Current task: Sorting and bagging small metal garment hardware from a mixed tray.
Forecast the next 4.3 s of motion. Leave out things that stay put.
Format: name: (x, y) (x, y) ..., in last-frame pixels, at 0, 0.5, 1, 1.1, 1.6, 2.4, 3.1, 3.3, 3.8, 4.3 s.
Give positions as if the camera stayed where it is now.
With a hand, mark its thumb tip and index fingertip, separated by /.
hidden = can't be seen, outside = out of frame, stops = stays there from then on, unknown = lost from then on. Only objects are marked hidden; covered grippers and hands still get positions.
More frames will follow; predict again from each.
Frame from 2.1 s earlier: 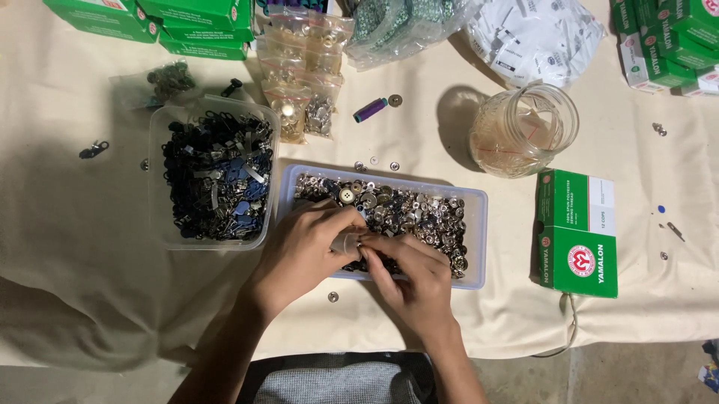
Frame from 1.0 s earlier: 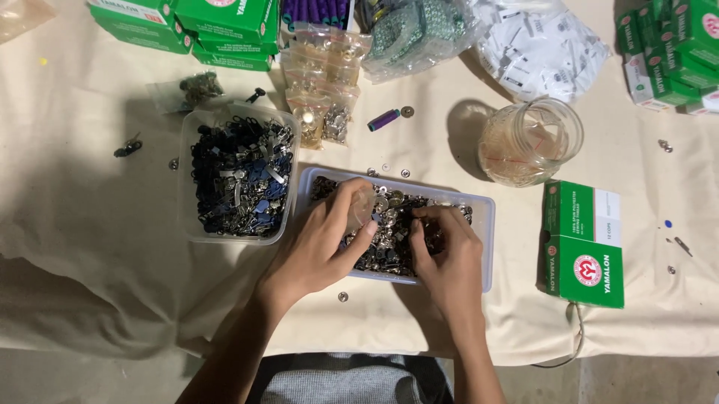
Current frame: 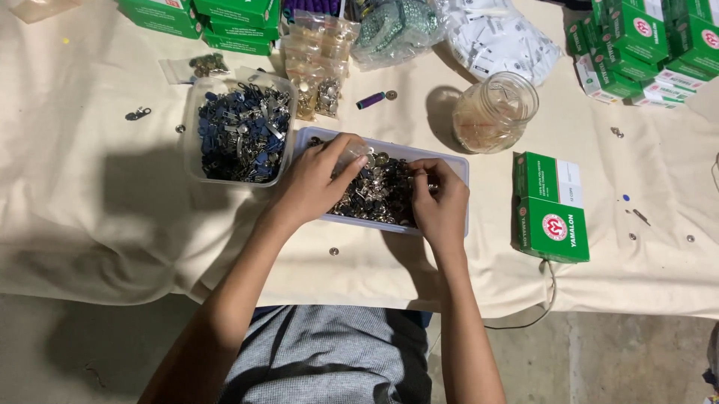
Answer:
small clear zip bag of metal snaps: (353, 155) (352, 147) (352, 148) (354, 147) (381, 112) (376, 79) (377, 102) (408, 58) (401, 82) (401, 82)
left hand: (358, 162)/(363, 147) (356, 153)/(359, 149) (358, 152)/(360, 144) (359, 151)/(364, 143) (391, 110)/(387, 119) (387, 89)/(382, 76) (384, 126)/(392, 95) (418, 71)/(419, 73) (410, 94)/(416, 76) (405, 99)/(407, 83)
right hand: (423, 172)/(411, 167) (444, 171)/(427, 162) (435, 170)/(418, 166) (423, 167)/(409, 167) (383, 169)/(394, 167) (384, 142)/(384, 142) (386, 157)/(412, 161) (384, 145)/(383, 145) (377, 145)/(376, 142) (355, 148)/(356, 137)

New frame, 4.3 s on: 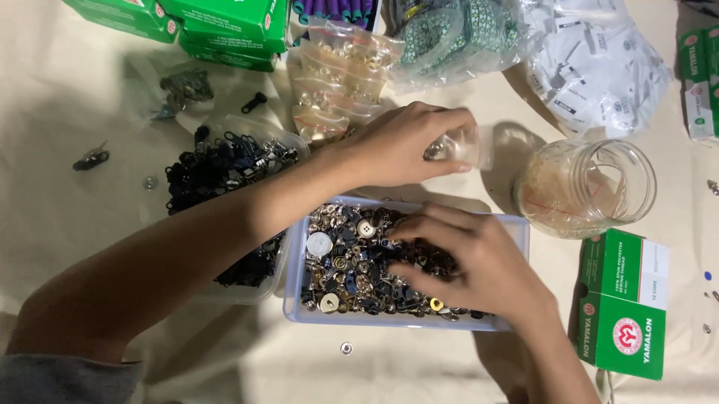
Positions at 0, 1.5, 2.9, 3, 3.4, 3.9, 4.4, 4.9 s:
small clear zip bag of metal snaps: (458, 147) (461, 167) (462, 166) (457, 168) (439, 177) (413, 190) (420, 173) (426, 156)
left hand: (461, 174)/(466, 149) (459, 188)/(467, 154) (442, 172)/(454, 163) (446, 168)/(471, 176) (408, 265)/(405, 210) (421, 225)/(406, 215) (373, 241)/(406, 207) (432, 162)/(440, 165)
right hand: (386, 266)/(388, 243) (356, 305)/(333, 274) (383, 254)/(388, 254) (382, 255)/(401, 262) (535, 234)/(506, 259) (388, 252)/(386, 246) (400, 242)/(408, 246) (387, 253)/(391, 256)

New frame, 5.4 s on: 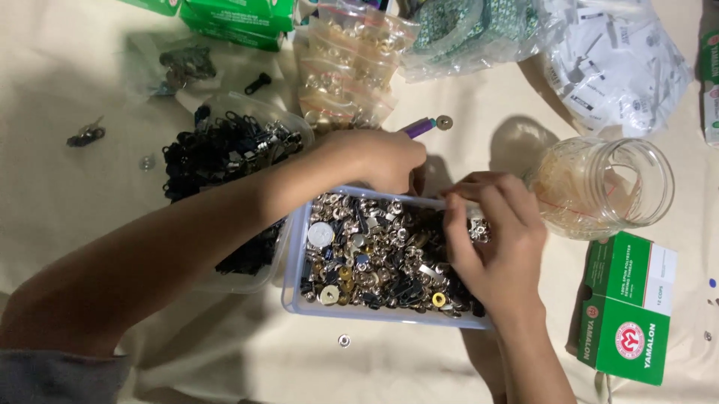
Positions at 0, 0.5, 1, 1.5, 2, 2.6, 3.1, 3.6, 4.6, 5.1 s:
small clear zip bag of metal snaps: (441, 150) (443, 151) (446, 152) (439, 158) (442, 170) (458, 157) (458, 169) (456, 150) (462, 158) (468, 178)
left hand: (396, 187)/(407, 184) (426, 178)/(433, 184) (463, 161)/(461, 164) (468, 175)/(454, 193) (456, 179)/(436, 183) (484, 154)/(476, 156) (470, 214)/(482, 179) (457, 175)/(456, 172) (479, 177)/(462, 166) (465, 218)/(482, 170)
right hand: (451, 194)/(446, 199) (401, 232)/(400, 220) (414, 235)/(415, 229) (411, 237)/(410, 231) (406, 252)/(404, 239) (505, 196)/(496, 197) (488, 185)/(487, 179) (528, 186)/(523, 180) (414, 249)/(414, 247) (513, 185)/(500, 164)

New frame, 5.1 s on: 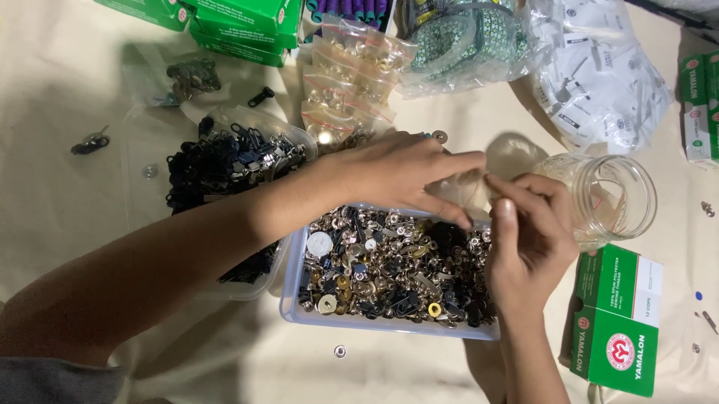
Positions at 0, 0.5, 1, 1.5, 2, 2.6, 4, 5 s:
small clear zip bag of metal snaps: (463, 191) (457, 167) (461, 159) (459, 164) (461, 149) (468, 152) (466, 147) (461, 150)
left hand: (460, 229)/(476, 183) (481, 200)/(459, 172) (467, 174)/(463, 166) (469, 179)/(467, 184) (449, 197)/(471, 155) (454, 186)/(468, 164) (461, 187)/(469, 154) (471, 179)/(469, 161)
right hand: (506, 197)/(493, 178) (407, 257)/(421, 261) (405, 257)/(417, 263) (404, 254)/(418, 263) (400, 254)/(393, 238) (390, 256)/(382, 233) (434, 228)/(432, 225) (383, 260)/(372, 235)

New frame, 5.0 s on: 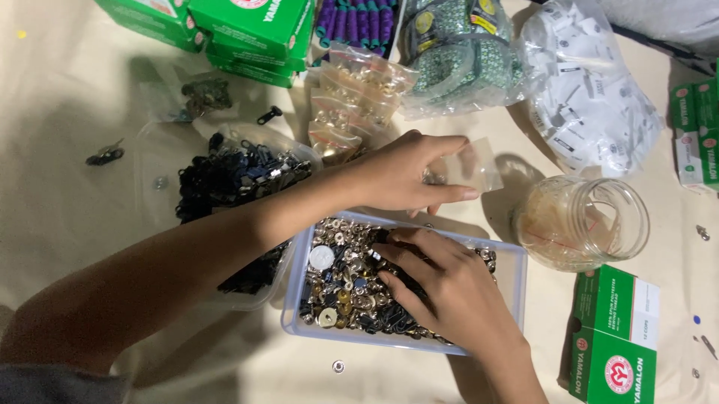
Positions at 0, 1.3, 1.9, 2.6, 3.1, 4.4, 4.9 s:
small clear zip bag of metal snaps: (463, 168) (479, 170) (463, 147) (462, 165) (468, 174) (465, 170) (461, 170)
left hand: (473, 197)/(471, 180) (456, 203)/(470, 177) (472, 181)/(473, 167) (467, 185)/(471, 182) (469, 192)/(470, 180) (455, 201)/(467, 181) (453, 201)/(465, 179)
right hand: (386, 273)/(376, 247) (414, 279)/(440, 295) (441, 270)/(446, 288) (343, 300)/(350, 295) (348, 292)/(362, 285) (354, 292)/(351, 288) (382, 283)/(377, 265)

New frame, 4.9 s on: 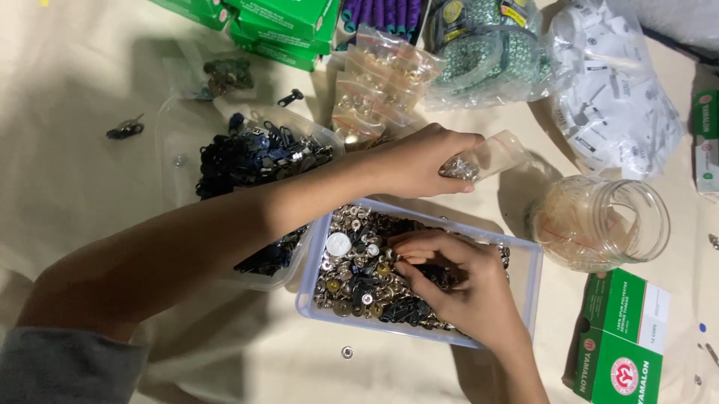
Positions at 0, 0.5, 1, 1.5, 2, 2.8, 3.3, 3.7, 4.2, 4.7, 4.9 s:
small clear zip bag of metal snaps: (481, 160) (483, 165) (478, 164) (477, 174) (465, 187) (471, 194) (476, 177) (482, 171) (473, 177) stops
small silver metal snap: hidden hidden hidden (424, 237) (493, 211) hidden hidden hidden hidden hidden hidden
left hand: (471, 191)/(484, 170) (470, 193)/(487, 174) (463, 185)/(470, 184) (489, 196)/(480, 179) (454, 201)/(479, 196) (457, 211)/(488, 195) (488, 212)/(491, 180) (494, 198)/(486, 183) (488, 209)/(483, 185) (480, 192)/(478, 186) (483, 194)/(478, 182)
right hand: (399, 268)/(395, 250) (373, 270)/(359, 246) (384, 265)/(382, 262) (420, 246)/(416, 228) (490, 223)/(500, 211) (494, 214)/(506, 196) (400, 277)/(408, 261) (412, 267)/(419, 248) (388, 282)/(393, 245) (437, 271)/(434, 258) (419, 268)/(399, 250)

